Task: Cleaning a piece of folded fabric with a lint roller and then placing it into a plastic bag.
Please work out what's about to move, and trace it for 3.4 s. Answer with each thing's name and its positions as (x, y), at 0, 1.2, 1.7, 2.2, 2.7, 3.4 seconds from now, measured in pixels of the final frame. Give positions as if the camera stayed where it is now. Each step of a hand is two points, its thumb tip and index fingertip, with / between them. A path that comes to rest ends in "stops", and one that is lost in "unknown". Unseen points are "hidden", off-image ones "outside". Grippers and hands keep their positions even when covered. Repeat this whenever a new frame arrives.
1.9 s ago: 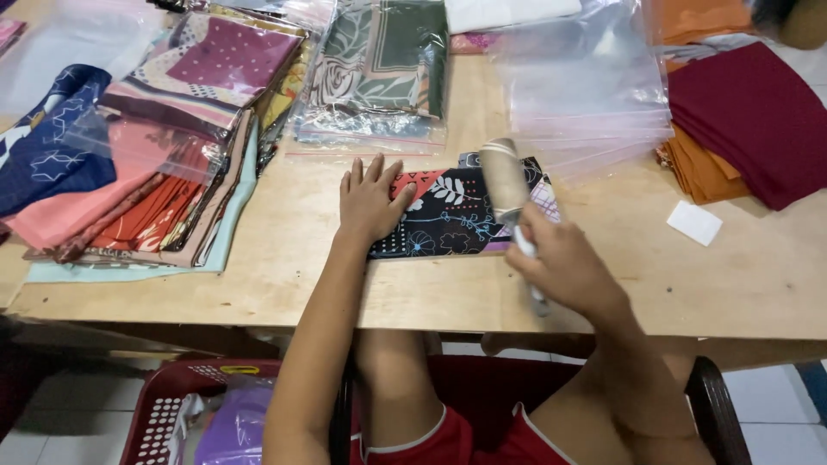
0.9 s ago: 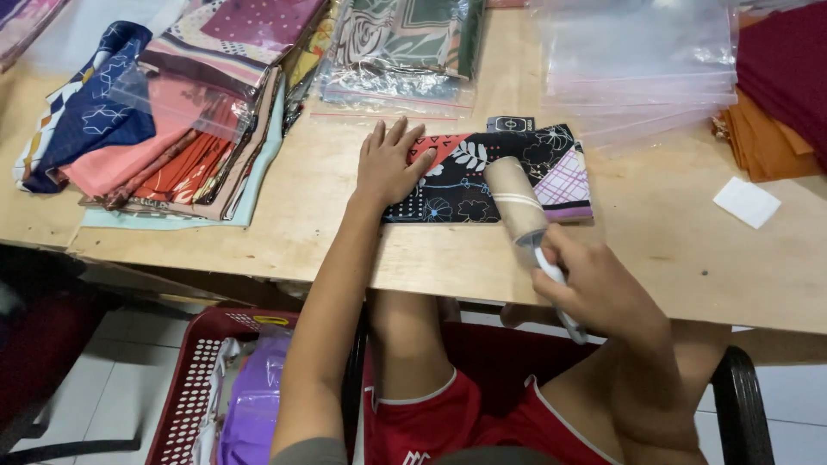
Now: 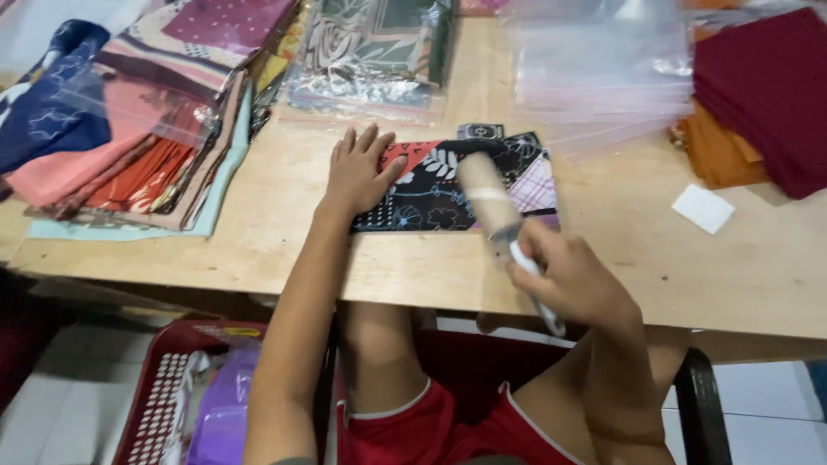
lint roller with white handle: (498, 211) (522, 189) stops
right hand: (506, 268)/(531, 262) (547, 227)/(565, 232) (508, 382)/(502, 349) (526, 361)/(527, 358) (500, 378)/(480, 366) outside

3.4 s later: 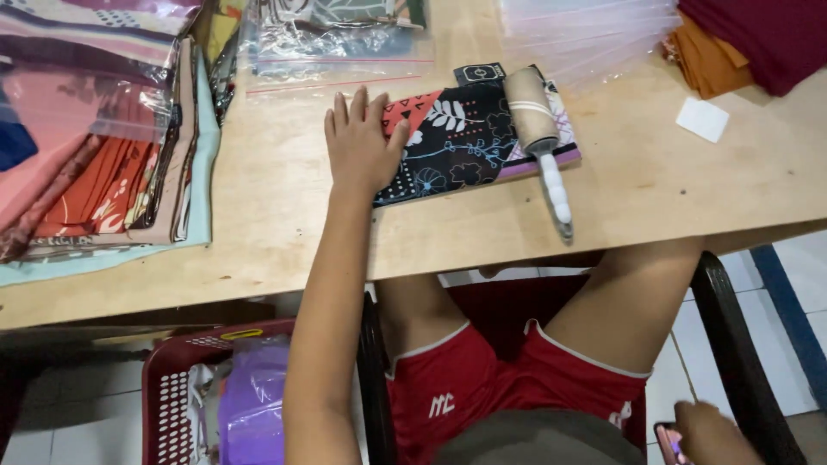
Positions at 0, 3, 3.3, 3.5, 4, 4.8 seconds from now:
lint roller with white handle: (538, 129) (538, 129) (538, 129) (538, 129) (502, 128) (520, 120)
right hand: (664, 414)/(657, 399) (582, 339)/(595, 364) (617, 255)/(623, 276) (548, 197)/(583, 187) (531, 206)/(547, 188) (541, 187)/(558, 172)

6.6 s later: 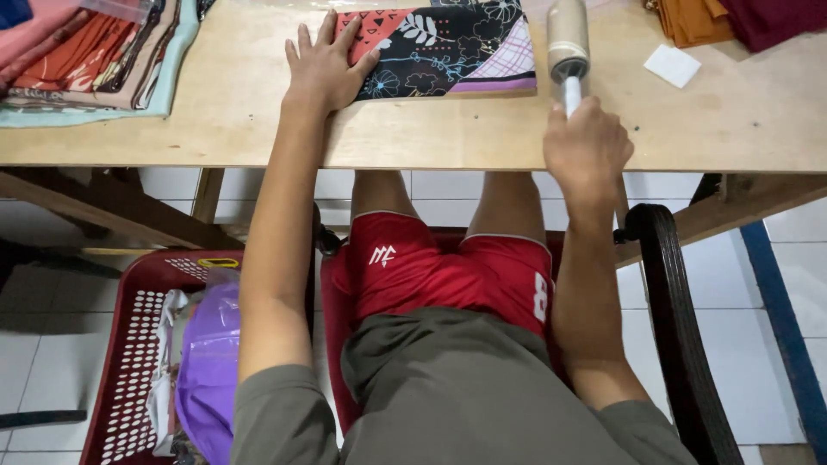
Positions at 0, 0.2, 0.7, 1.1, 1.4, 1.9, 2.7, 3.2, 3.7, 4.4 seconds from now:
lint roller with white handle: (569, 54) (458, 49) (559, 64) (477, 76) (495, 64) (525, 47) (524, 23) (511, 73) (508, 42) (548, 20)
left hand: (376, 51)/(355, 17) (375, 51)/(355, 17) (376, 51)/(355, 17) (376, 51)/(356, 16) (377, 50)/(356, 14) (377, 45)/(354, 11) (369, 47)/(361, 16) (376, 29)/(365, 7) (373, 38)/(360, 12) (363, 48)/(357, 11)
right hand: (552, 105)/(569, 120) (466, 120)/(490, 125) (544, 112)/(563, 128) (485, 137)/(507, 142) (499, 137)/(526, 144) (510, 117)/(530, 137) (538, 91)/(553, 90) (541, 138)/(548, 131) (532, 99)/(541, 103) (549, 86)/(565, 102)

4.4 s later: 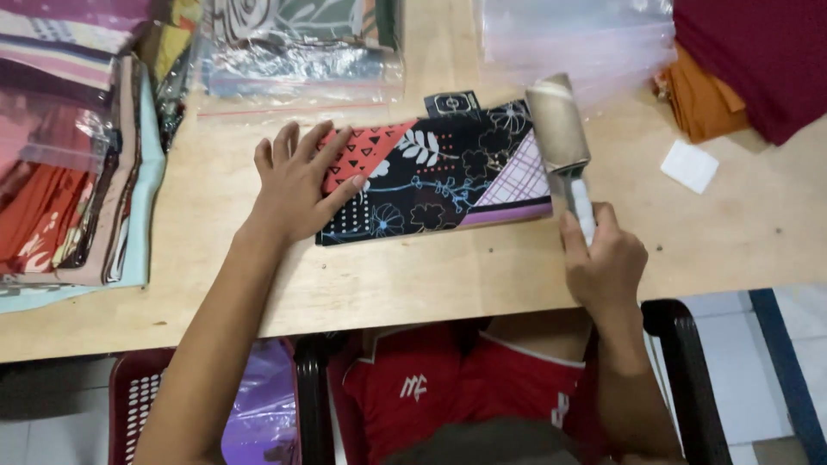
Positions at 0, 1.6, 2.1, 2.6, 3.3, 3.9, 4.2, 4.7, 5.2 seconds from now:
lint roller with white handle: (562, 145) (480, 170) (480, 170) (480, 170) (509, 145) (574, 146) (485, 155) (342, 167) (394, 185)
left hand: (361, 182)/(348, 134) (363, 177)/(351, 128) (361, 173)/(350, 129) (355, 164)/(347, 123) (351, 164)/(355, 126) (355, 163)/(353, 122) (351, 167)/(352, 122) (174, 103)/(174, 75) (265, 101)/(259, 76)

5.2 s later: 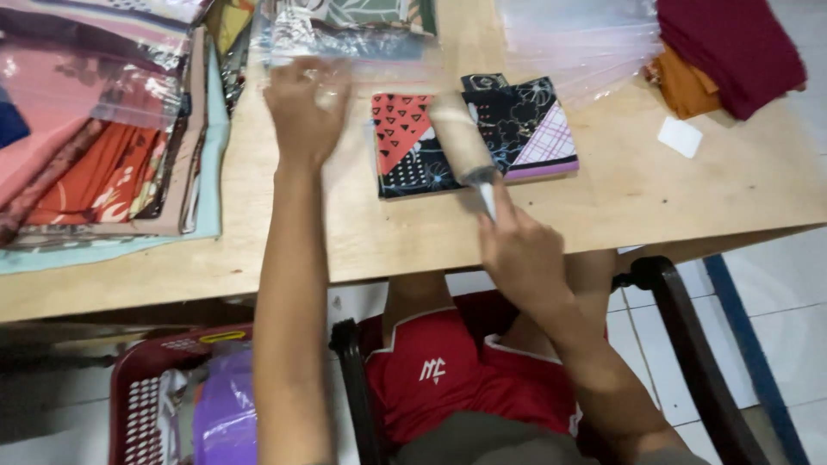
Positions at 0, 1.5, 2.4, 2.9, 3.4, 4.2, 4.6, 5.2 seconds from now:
lint roller with white handle: (467, 151) (547, 153) (357, 204) (426, 174) (478, 169) (593, 110) (562, 102) (588, 154)
left hand: (348, 80)/(343, 59) (415, 185)/(408, 148) (284, 66)/(272, 37) (385, 121)/(358, 57) (395, 145)/(370, 69) (394, 152)/(387, 81) (400, 153)/(396, 112) (398, 151)/(393, 114)
right hand: (481, 220)/(497, 173) (555, 222)/(569, 200) (413, 268)/(386, 220) (473, 176)/(458, 159) (536, 166)/(513, 152) (623, 161)/(621, 146) (572, 157)/(582, 145) (596, 205)/(608, 210)

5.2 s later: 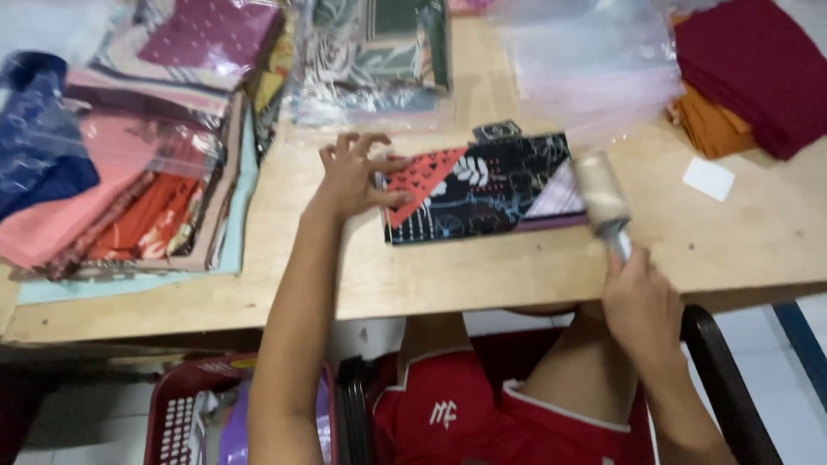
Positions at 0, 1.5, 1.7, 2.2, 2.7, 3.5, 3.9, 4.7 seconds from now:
lint roller with white handle: (603, 203) (498, 135) (525, 130) (565, 117) (590, 178) (581, 195) (434, 233) (601, 198)
left hand: (410, 200)/(408, 165) (417, 211)/(386, 116) (414, 205)/(409, 140) (411, 208)/(409, 161) (412, 214)/(407, 162) (412, 216)/(404, 164) (394, 193)/(398, 160) (408, 197)/(401, 163)
right hand: (612, 256)/(629, 260) (547, 140)/(534, 126) (569, 138)/(555, 123) (607, 135)/(603, 112) (606, 224)/(627, 225) (593, 248)/(612, 251) (485, 269)/(490, 250) (640, 253)/(648, 230)

